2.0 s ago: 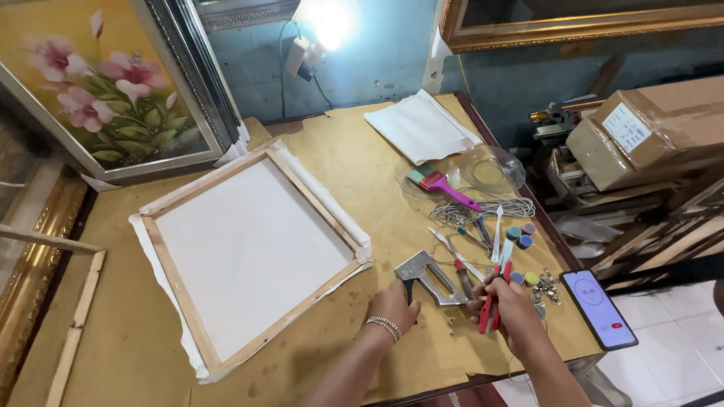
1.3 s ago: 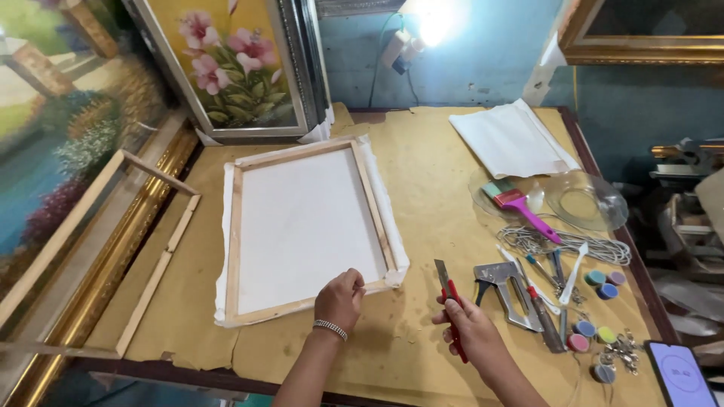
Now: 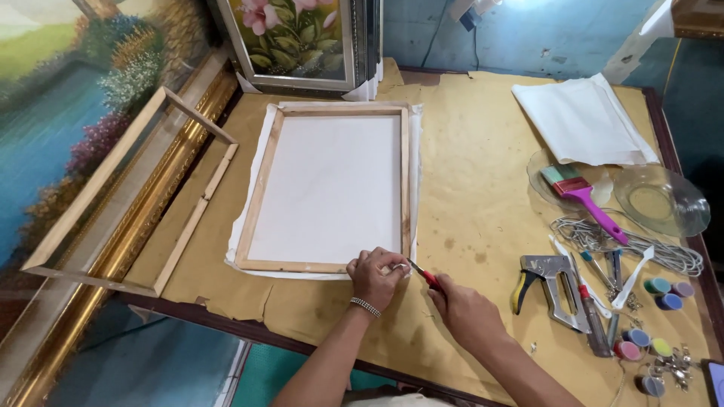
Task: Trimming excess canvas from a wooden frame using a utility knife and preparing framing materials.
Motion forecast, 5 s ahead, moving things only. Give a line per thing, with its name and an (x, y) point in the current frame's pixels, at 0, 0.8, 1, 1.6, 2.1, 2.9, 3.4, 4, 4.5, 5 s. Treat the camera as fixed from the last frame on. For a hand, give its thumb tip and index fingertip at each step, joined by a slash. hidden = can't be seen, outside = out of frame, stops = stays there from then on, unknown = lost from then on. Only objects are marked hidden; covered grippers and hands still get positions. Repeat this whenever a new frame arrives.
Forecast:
red utility knife: (431, 280) (436, 290) (430, 284) (429, 303) (426, 300) (414, 293) (407, 286) (438, 271) (416, 285) (425, 275)
left hand: (407, 266)/(407, 268) (408, 271)/(408, 270) (408, 270)/(406, 267) (402, 278)/(406, 263) (407, 270)/(403, 264) (407, 259)/(404, 252) (406, 257)/(402, 250) (442, 238)/(434, 233) (431, 222)/(421, 218) (412, 251)/(412, 250)
right hand: (432, 292)/(438, 285) (433, 295)/(436, 308) (425, 288)/(426, 301) (429, 301)/(431, 317) (429, 306)/(425, 295) (417, 298)/(413, 294) (407, 288)/(401, 287) (439, 274)/(438, 261) (416, 288)/(415, 271) (426, 280)/(425, 262)

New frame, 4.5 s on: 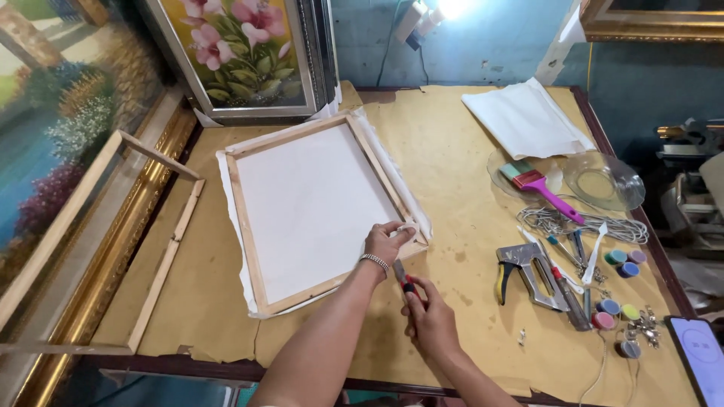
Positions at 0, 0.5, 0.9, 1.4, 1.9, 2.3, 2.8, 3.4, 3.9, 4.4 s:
white canvas on wooden stretcher frame: (317, 210) (319, 209) (325, 208) (339, 200) (345, 202) (347, 200) (350, 201) (346, 207) (352, 207) (359, 212)
red utility knife: (409, 291) (417, 279) (404, 291) (431, 261) (435, 269) (424, 293) (400, 312) (395, 311) (375, 347) (420, 320)
left hand: (414, 228)/(403, 226) (400, 259)/(399, 258) (403, 243)/(400, 240) (421, 228)/(412, 222) (422, 247)/(422, 249) (421, 241)/(417, 241) (407, 226)/(404, 225) (389, 280)/(385, 284) (399, 276)/(393, 273) (355, 313)/(347, 290)
right hand: (410, 293)/(406, 278) (419, 284)/(415, 267) (404, 295)/(402, 281) (431, 266)/(431, 251) (435, 272)/(432, 259) (426, 297)/(421, 280) (403, 320)/(399, 303) (396, 315)/(394, 298) (376, 356)/(375, 335) (409, 319)/(423, 331)

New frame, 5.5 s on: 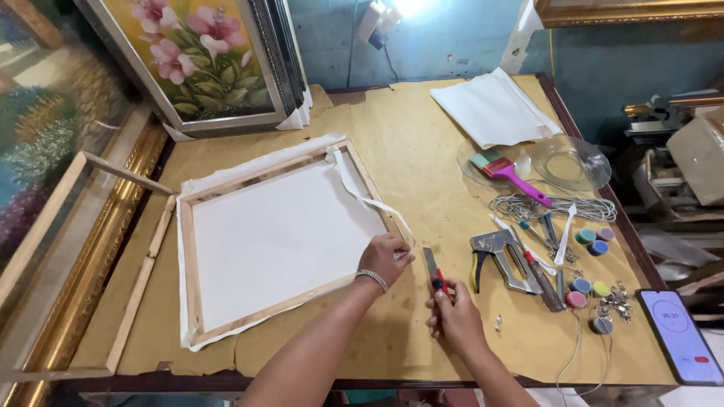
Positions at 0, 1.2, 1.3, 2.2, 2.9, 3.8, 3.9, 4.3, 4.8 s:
red utility knife: (438, 285) (412, 271) (412, 274) (405, 272) (405, 280) (383, 289) (380, 292) (397, 289) (415, 297)
left hand: (410, 255)/(407, 256) (406, 248)/(403, 251) (406, 248)/(402, 251) (402, 245)/(400, 249) (393, 241)/(387, 247) (389, 249)/(386, 247) (387, 246)/(384, 243) (390, 247)/(377, 248) (381, 258)/(380, 243)
right hand: (440, 292)/(436, 283) (418, 280)/(416, 262) (420, 285)/(417, 265) (413, 280)/(408, 259) (414, 287)/(410, 266) (389, 298)/(389, 274) (386, 301)/(387, 277) (401, 296)/(408, 295) (538, 285)/(535, 269)

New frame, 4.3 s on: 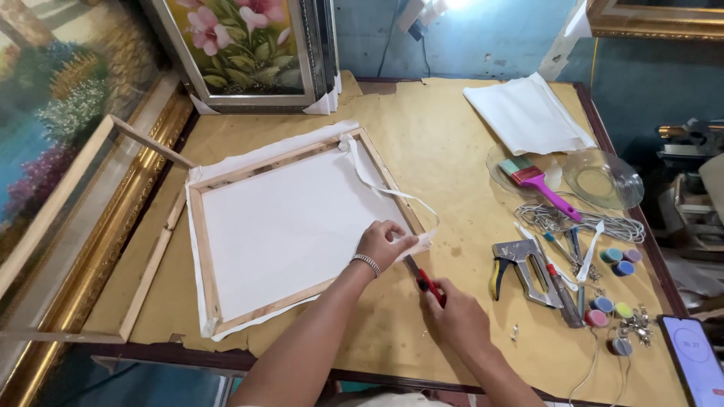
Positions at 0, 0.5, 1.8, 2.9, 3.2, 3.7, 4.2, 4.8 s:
white canvas on wooden stretcher frame: (300, 231) (302, 231) (287, 186) (302, 195) (318, 207) (313, 212) (311, 213) (305, 210)
red utility knife: (427, 283) (445, 293) (445, 293) (445, 293) (445, 293) (445, 287) (441, 273) (390, 282)
screwdriver with clear and red handle: (559, 284) (558, 275) (531, 146) (584, 163) (556, 252) (565, 278) stops
left hand: (417, 240)/(402, 239) (406, 250)/(406, 235) (453, 135)/(440, 155) (453, 161)/(442, 173) (455, 223)/(436, 214) (423, 245)/(412, 243) (407, 234)/(402, 233) (401, 223)/(397, 222)
right hand: (425, 290)/(430, 290) (564, 295)/(562, 278) (503, 134)/(514, 139) (567, 152)/(565, 179) (540, 259)/(558, 267) (433, 299)/(442, 288) (434, 278)/(428, 279) (391, 288)/(392, 273)

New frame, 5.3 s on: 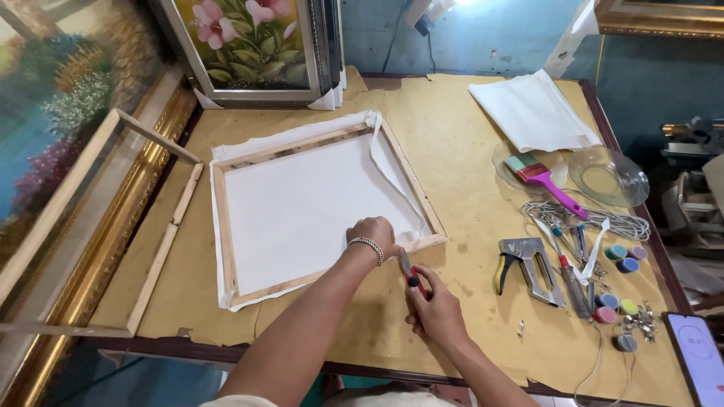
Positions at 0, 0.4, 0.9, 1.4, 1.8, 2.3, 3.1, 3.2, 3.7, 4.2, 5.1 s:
white canvas on wooden stretcher frame: (319, 210) (339, 210) (343, 201) (343, 203) (346, 200) (344, 196) (354, 195) (354, 193) (352, 191) (350, 197) (364, 187)
red utility knife: (414, 282) (448, 261) (439, 264) (436, 263) (418, 279) (403, 284) (408, 316) (407, 312) (394, 316) (394, 325) (400, 332)
left hand: (396, 252)/(390, 250) (441, 226)/(439, 228) (438, 216)/(412, 204) (415, 229)/(404, 224) (419, 218)/(419, 223) (397, 259)/(368, 261) (394, 244)/(395, 242) (398, 246)/(397, 242) (384, 239)/(382, 234) (368, 282)/(366, 275) (383, 291)/(379, 267)
right hand: (409, 286)/(412, 269) (442, 267)/(443, 246) (431, 272)/(431, 254) (429, 270)/(428, 252) (413, 283)/(411, 262) (402, 287)/(400, 266) (404, 313)/(402, 290) (404, 307)/(402, 285) (393, 310)/(390, 286) (393, 319)/(388, 296) (399, 324)/(394, 300)

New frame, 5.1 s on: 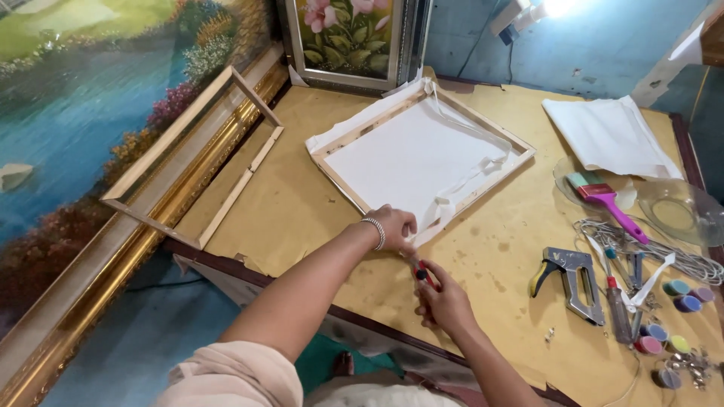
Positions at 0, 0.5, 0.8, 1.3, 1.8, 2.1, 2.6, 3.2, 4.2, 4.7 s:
white canvas on wooden stretcher frame: (416, 158) (417, 158) (421, 157) (423, 158) (438, 174) (414, 198) (391, 192) (390, 188) (399, 188) (415, 172)
red utility knife: (422, 276) (426, 276) (429, 268) (437, 276) (489, 290) (522, 294) (503, 270) (462, 281) (487, 256) (447, 262)
left hand: (413, 255)/(414, 235) (413, 241)/(414, 244) (422, 236)/(427, 240) (406, 238)/(402, 218) (450, 262)/(440, 245) (479, 276)/(465, 261) (487, 249)/(482, 248) (479, 229)/(474, 224) (482, 229)/(479, 233) (471, 211)/(451, 206)
right hand: (422, 284)/(422, 264) (425, 282)/(424, 263) (428, 273)/(430, 254) (437, 280)/(440, 263) (486, 293)/(493, 273) (520, 296)/(528, 278) (504, 274)/(505, 256) (462, 288)/(464, 269) (486, 263)/(489, 245) (451, 271)/(448, 250)

